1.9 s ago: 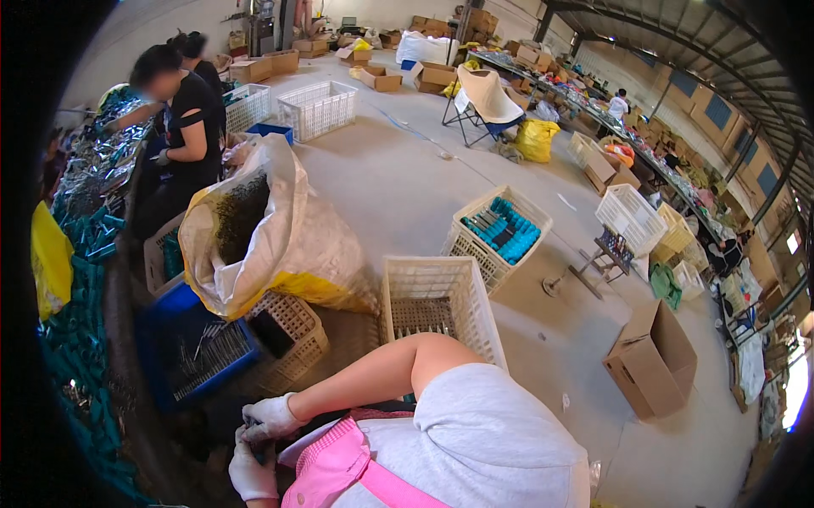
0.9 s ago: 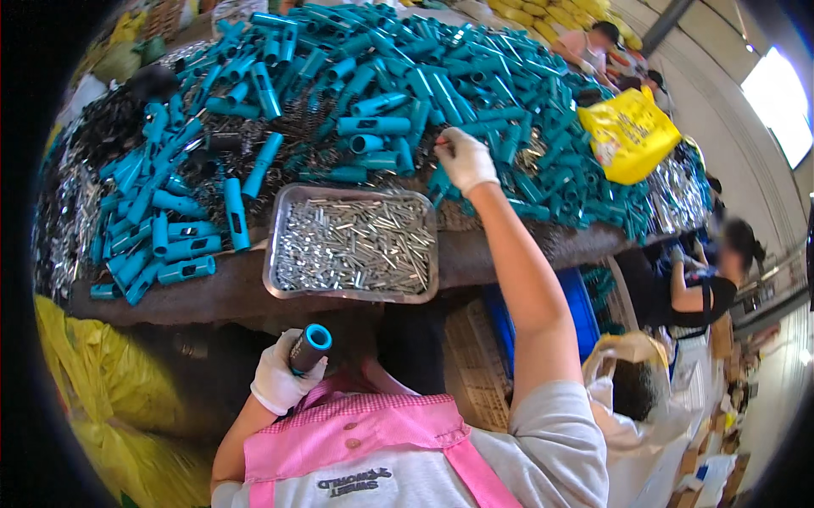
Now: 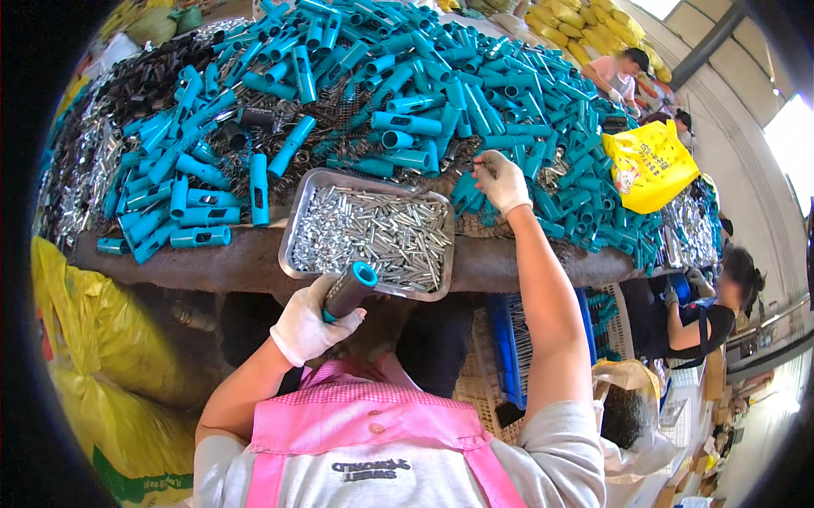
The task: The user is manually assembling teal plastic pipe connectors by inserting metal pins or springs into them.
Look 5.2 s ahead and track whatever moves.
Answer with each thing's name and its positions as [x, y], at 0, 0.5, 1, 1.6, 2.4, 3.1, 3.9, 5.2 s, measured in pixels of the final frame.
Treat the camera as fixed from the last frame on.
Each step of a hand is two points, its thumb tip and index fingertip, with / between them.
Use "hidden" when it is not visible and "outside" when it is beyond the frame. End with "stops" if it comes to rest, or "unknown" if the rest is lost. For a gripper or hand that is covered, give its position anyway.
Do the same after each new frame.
teal tube with black grip and metal tip: [348, 291] [347, 293] [335, 299] [284, 263] [289, 254] [279, 259] [285, 250] [341, 21]
dark coil spring: [472, 166] [414, 260] [353, 250] [294, 240] [293, 232] [282, 236] [285, 230] [356, 105]
left hand: [362, 318]/[350, 287] [348, 316]/[340, 282] [346, 326]/[346, 287] [308, 285]/[293, 272] [313, 277]/[301, 260] [303, 281]/[289, 264] [314, 272]/[294, 256] [366, 37]/[337, 48]
right hand: [479, 167]/[476, 160] [422, 264]/[408, 254] [384, 249]/[368, 232] [546, 95]/[552, 89] [447, 75]/[459, 51] [434, 47]/[457, 49] [506, 80]/[528, 84] [559, 101]/[557, 93]

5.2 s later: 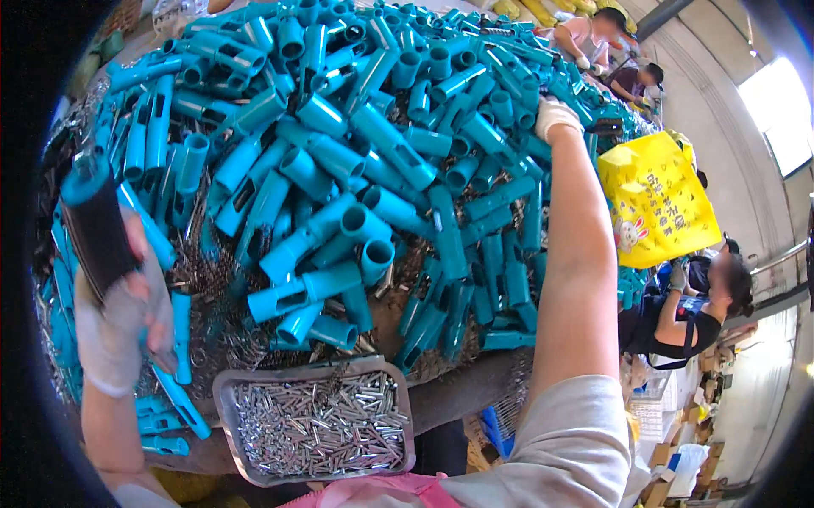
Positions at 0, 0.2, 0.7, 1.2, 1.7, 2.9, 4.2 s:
teal tube with black grip and metal tip: [99, 231] [206, 349] [386, 354] hidden hidden hidden hidden
dark coil spring: [217, 330] [219, 297] hidden hidden hidden hidden hidden
bunch of teal and black handles: hidden hidden hidden hidden [570, 126] [505, 70] [475, 128]
bunch of teal and black handles: hidden hidden hidden hidden hidden [603, 74] [541, 81]
left hand: [140, 284]/[137, 245] [246, 379]/[216, 326] [397, 375]/[390, 332] [391, 376]/[359, 361] [588, 97]/[567, 73] [562, 64]/[539, 47] [555, 73]/[540, 86]
right hand: [542, 111]/[538, 97] [544, 119]/[538, 96] [567, 186]/[571, 179] [606, 114]/[616, 116] [598, 120]/[607, 127] [532, 81]/[540, 63] [560, 87]/[558, 95]

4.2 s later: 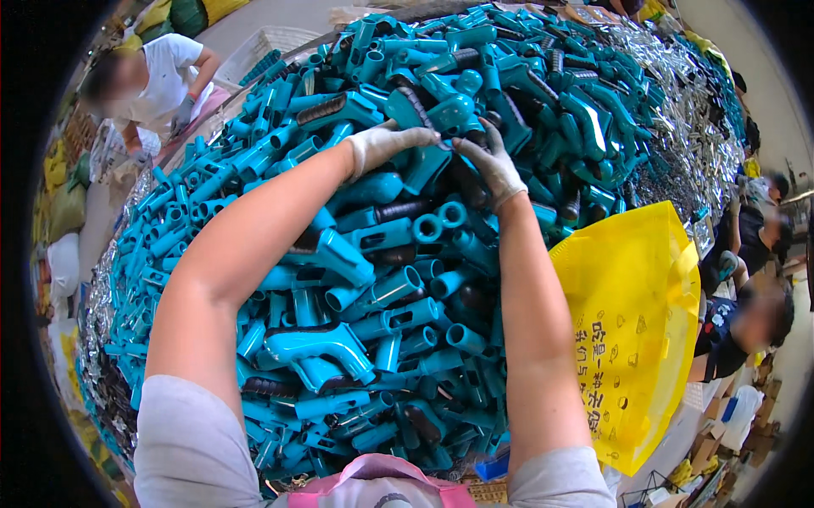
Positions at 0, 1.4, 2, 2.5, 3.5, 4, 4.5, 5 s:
teal tube with black grip and metal tip: hidden hidden hidden hidden [332, 465] [332, 465] [338, 446] [345, 426]
teal pistol-grip handle: hidden hidden hidden hidden [356, 488] [413, 507] [426, 498] [440, 488]
bunch of teal and black handles: [435, 133] [315, 278] hidden hidden hidden hidden hidden hidden
bunch of teal and black handles: hidden [335, 180] [223, 341] hidden hidden hidden hidden hidden
teal handle with black ribbed grip: hidden hidden [228, 230] [241, 213] hidden hidden hidden hidden
left hand: [440, 128]/[442, 135] [255, 410]/[194, 396] [221, 387]/[181, 371] [301, 432]/[277, 403] [359, 506]/[362, 501] [346, 504]/[345, 504] [340, 446]/[339, 439] [340, 441]/[327, 436]
right hand: [460, 145]/[483, 124] [335, 189]/[371, 147] [228, 343]/[203, 296] [270, 220]/[284, 181] [352, 484]/[343, 501] outside/[410, 502] [422, 504]/[422, 490] [435, 492]/[436, 483]

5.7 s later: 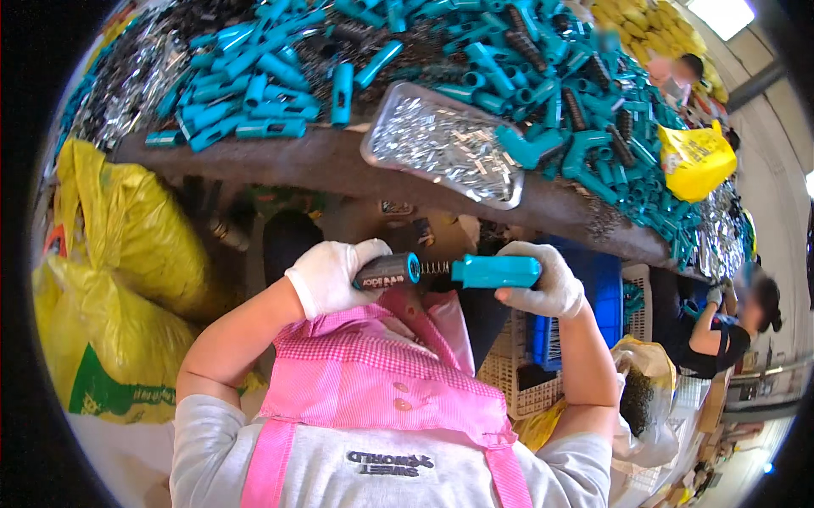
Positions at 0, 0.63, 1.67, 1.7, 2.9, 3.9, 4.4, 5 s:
teal tube with black grip and metal tip: [384, 272] [369, 349] [388, 341] [388, 340] [393, 344] [378, 270] [367, 252] [385, 210]
dark coil spring: [435, 268] [397, 339] hidden hidden hidden hidden hidden hidden
teal pistol-grip handle: [500, 272] [440, 331] [440, 329] [441, 329] [449, 315] [445, 263] [447, 242] [424, 272]
left hand: [379, 295]/[386, 265] [360, 376]/[385, 353] [374, 365]/[392, 355] [376, 363]/[395, 349] [376, 369]/[394, 364] [381, 297]/[386, 269] [368, 279]/[373, 250] [334, 166]/[325, 133]
right hand: [499, 299]/[498, 275] [450, 343]/[430, 317] [445, 316]/[430, 313] [446, 320]/[431, 312] [459, 309]/[445, 309] [492, 264]/[466, 228] [514, 256]/[487, 206] [452, 239]/[406, 242]

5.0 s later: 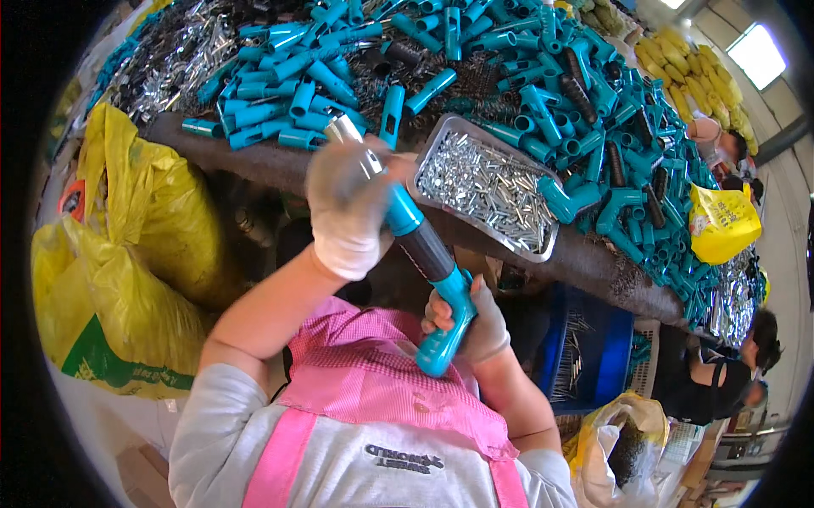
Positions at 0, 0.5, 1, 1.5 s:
teal tube with black grip and metal tip: [422, 248] [403, 261] [417, 288] [416, 290]
teal pistol-grip handle: [454, 317] [401, 306] [400, 311] [396, 312]
left hand: [378, 198]/[376, 168] [410, 205]/[429, 194] [439, 252]/[451, 249] [436, 268]/[445, 265]
right hand: [485, 288]/[437, 281] [569, 166]/[568, 166] [604, 153]/[594, 152] [610, 148]/[612, 144]

